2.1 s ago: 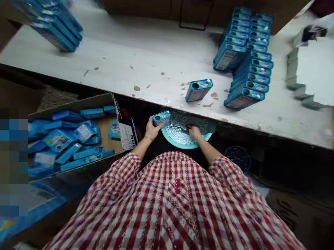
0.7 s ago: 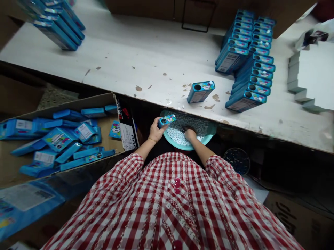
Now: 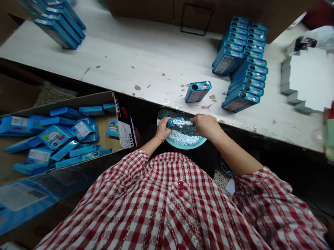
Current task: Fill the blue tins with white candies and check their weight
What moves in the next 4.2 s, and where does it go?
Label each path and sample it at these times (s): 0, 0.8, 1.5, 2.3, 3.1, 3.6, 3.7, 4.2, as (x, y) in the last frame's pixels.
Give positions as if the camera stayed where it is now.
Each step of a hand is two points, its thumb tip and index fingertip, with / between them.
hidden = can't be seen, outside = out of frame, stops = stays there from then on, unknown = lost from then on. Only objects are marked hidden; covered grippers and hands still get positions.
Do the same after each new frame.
blue candy tin: (175, 122) (163, 119) (175, 123) (162, 121) (174, 124) (172, 126) (169, 127) (189, 104)
narrow metal scoop: (184, 123) (181, 129) (184, 123) hidden (181, 123) (197, 127) (200, 131) (197, 132)
left hand: (172, 127)/(172, 120) (163, 123)/(159, 118) (173, 128)/(173, 121) (163, 126)/(159, 120) (172, 128)/(172, 121) (166, 129)/(169, 123) (162, 128)/(167, 122) (187, 112)/(182, 104)
right hand: (197, 123)/(192, 125) (179, 131)/(181, 128) (197, 124)/(193, 127) unknown

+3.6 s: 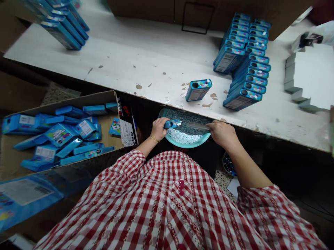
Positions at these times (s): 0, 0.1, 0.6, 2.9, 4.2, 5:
blue candy tin: (172, 124) (169, 125) (187, 102) hidden (224, 72) (224, 72)
blue candy tin: (115, 127) (115, 127) (115, 127) (115, 127) (155, 146) (182, 126)
narrow metal scoop: (197, 126) (200, 130) (197, 131) (188, 130) (177, 127) (189, 126)
left hand: (166, 128)/(170, 121) (163, 127)/(168, 121) (187, 110)/(182, 102) (127, 133)/(124, 128) (155, 150)/(156, 142) (178, 130)/(180, 123)
right hand: (211, 129)/(206, 129) (212, 131)/(206, 131) (207, 134)/(203, 133) (195, 136)/(194, 135) (177, 130)/(179, 128) (201, 127)/(196, 128)

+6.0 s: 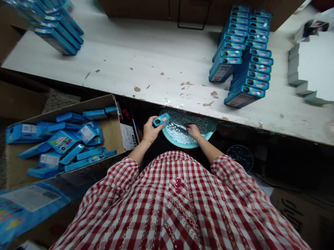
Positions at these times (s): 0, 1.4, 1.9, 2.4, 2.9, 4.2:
blue candy tin: (161, 120) (169, 120) (171, 120) (178, 122) (169, 120) (173, 123)
narrow metal scoop: (181, 126) hidden (191, 121) (185, 121) (183, 130) (193, 120)
left hand: (163, 124)/(159, 119) (171, 124)/(168, 117) (171, 124)/(170, 117) (177, 127)/(176, 121) (170, 124)/(167, 118) (174, 128)/(172, 120)

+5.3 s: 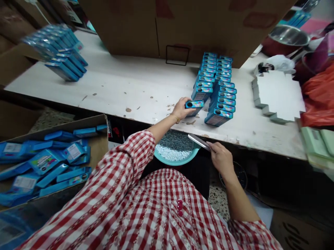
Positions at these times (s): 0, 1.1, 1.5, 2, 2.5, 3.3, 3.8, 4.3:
blue candy tin: (194, 107) (201, 100) stops
blue candy tin: (72, 173) (68, 156) (66, 150) (140, 155) (142, 164) (160, 138) (166, 141) (150, 137)
narrow metal scoop: (199, 142) (176, 146) (175, 146) (182, 147) (175, 148) (178, 138) (171, 141) hidden
left hand: (194, 110)/(192, 100) (90, 169)/(85, 165) (64, 144)/(66, 142) (136, 156)/(138, 149) (137, 176)/(145, 160) (159, 144)/(160, 136) (164, 146)/(166, 137) (150, 143)/(148, 136)
right hand: (211, 147)/(206, 143) (183, 150)/(183, 147) (182, 150)/(181, 147) (191, 149)/(188, 147) (182, 149)/(179, 149) (186, 141)/(182, 140) (179, 140)/(179, 142) unknown

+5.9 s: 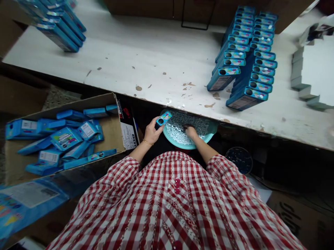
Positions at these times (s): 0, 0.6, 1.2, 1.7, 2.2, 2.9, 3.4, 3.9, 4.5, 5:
blue candy tin: (164, 119) (179, 123) (169, 120) (163, 118) (180, 122) (220, 90) (222, 86) stops
blue candy tin: (102, 154) (102, 154) (102, 154) (102, 154) (102, 154) (102, 154) (102, 154) (100, 154) (115, 144) (110, 132)
narrow metal scoop: (182, 128) (186, 123) (192, 129) (183, 122) (187, 123) (223, 126) (201, 125) (192, 125) (196, 126) (197, 127)
left hand: (163, 125)/(161, 117) (175, 129)/(177, 119) (167, 126)/(166, 118) (164, 125)/(162, 116) (175, 129)/(178, 120) (218, 94)/(220, 80) (105, 114)/(102, 111) (110, 151)/(109, 147) (113, 150)/(113, 139) (114, 135)/(109, 128)
right hand: (182, 129)/(182, 127) (199, 124)/(195, 126) (203, 130)/(201, 131) (194, 127)/(189, 125) (199, 123)/(196, 127) (235, 134)/(227, 130) (207, 131)/(206, 128) (199, 131)/(198, 128) (204, 132)/(201, 130) (201, 130)/(201, 131)

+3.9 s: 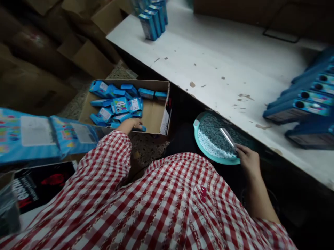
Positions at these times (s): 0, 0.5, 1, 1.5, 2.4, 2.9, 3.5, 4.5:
blue candy tin: (139, 128) (152, 125) (156, 114) (203, 125) (222, 134) (213, 122) (218, 128) (213, 123)
narrow metal scoop: (229, 139) (232, 143) (231, 143) (231, 141) (232, 136) (214, 138) (230, 135) (212, 138)
left hand: (144, 129)/(144, 126) (147, 130)/(149, 120) (154, 117)/(152, 110) (196, 126)/(192, 117) (212, 136)/(216, 130) (204, 127)/(202, 119) (209, 132)/(212, 124) (205, 128)/(203, 120)

